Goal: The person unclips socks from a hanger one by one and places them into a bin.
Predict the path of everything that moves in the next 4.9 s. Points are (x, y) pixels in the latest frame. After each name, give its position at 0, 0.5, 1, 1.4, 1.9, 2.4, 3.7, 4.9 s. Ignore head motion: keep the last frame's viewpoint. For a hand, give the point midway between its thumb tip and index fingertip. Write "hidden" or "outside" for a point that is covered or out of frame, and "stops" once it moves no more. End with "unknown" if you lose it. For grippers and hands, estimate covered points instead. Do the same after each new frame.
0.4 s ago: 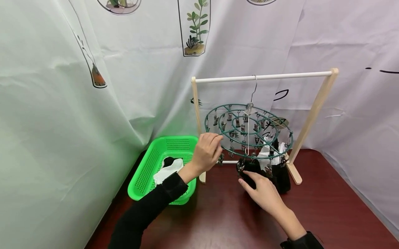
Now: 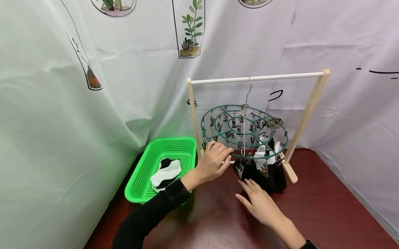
black sock: hidden (240, 188) (240, 188) (240, 188) (240, 188) (232, 191) (234, 195) (221, 192)
left hand: (233, 154) (222, 152) (211, 145) (211, 144) (211, 145) (211, 144) (235, 189) (225, 186)
right hand: (239, 190) (240, 200) (240, 205) (242, 202) (239, 171) (238, 172) (239, 174) (241, 176)

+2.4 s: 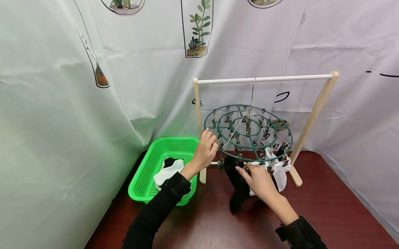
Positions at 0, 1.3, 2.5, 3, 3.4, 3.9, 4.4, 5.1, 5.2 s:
black sock: (240, 193) (239, 197) (227, 194) (208, 188) (186, 168) (173, 167) (171, 178) stops
left hand: (215, 145) (239, 191) (229, 188) (211, 180) (188, 162) (178, 158) (174, 170) (171, 174) (170, 174)
right hand: (242, 173) (244, 175) (245, 177) (250, 178) (252, 178) (253, 179) (253, 179) (254, 182) (254, 183)

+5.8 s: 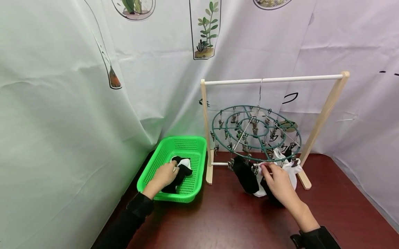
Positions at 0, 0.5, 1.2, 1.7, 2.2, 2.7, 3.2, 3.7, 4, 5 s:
black sock: (245, 175) (245, 175) (243, 175) (239, 177) (235, 180) (236, 182) (236, 183) (228, 188) (209, 179) (181, 163)
left hand: (178, 170) (193, 173) (238, 178) (244, 176) (240, 174) (241, 175) (240, 176) (232, 182) (214, 174) (185, 159)
right hand: (264, 170) (243, 158) (246, 159) (247, 161) (248, 162) (249, 164) (251, 162) (252, 164) stops

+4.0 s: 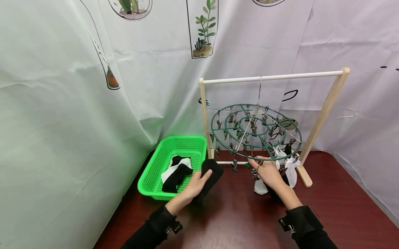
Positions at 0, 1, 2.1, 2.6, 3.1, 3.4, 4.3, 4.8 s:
black sock: (209, 178) (182, 163) (180, 165) stops
left hand: (214, 173) (186, 159) (183, 164) (220, 141) (263, 161) (257, 161) (231, 151) (225, 149)
right hand: (256, 165) (254, 165) (253, 164) (253, 165) (261, 173) (258, 175) (268, 182) (251, 169)

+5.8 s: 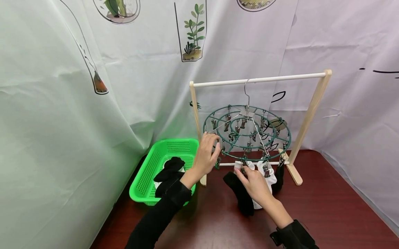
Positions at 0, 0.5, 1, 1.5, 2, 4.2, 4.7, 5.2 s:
black sock: (241, 193) (240, 192) (236, 190) (227, 185) (226, 185) (174, 171) stops
left hand: (220, 143) (229, 182) (236, 185) (227, 177) (227, 179) (175, 162) unknown
right hand: (240, 172) (240, 173) (242, 172) (244, 175) (243, 175) (249, 178) stops

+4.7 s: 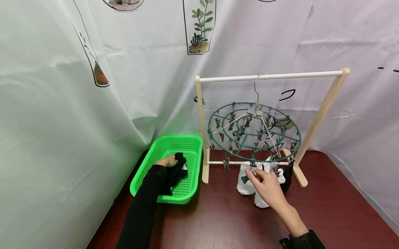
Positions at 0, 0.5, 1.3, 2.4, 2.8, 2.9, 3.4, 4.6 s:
white sock: (262, 196) (262, 196) (262, 196) (262, 196) (262, 196) (262, 196) (255, 203) (248, 201)
right hand: (255, 180) (253, 179) (253, 182) (252, 190) (259, 176) (257, 174) (256, 177) (260, 175)

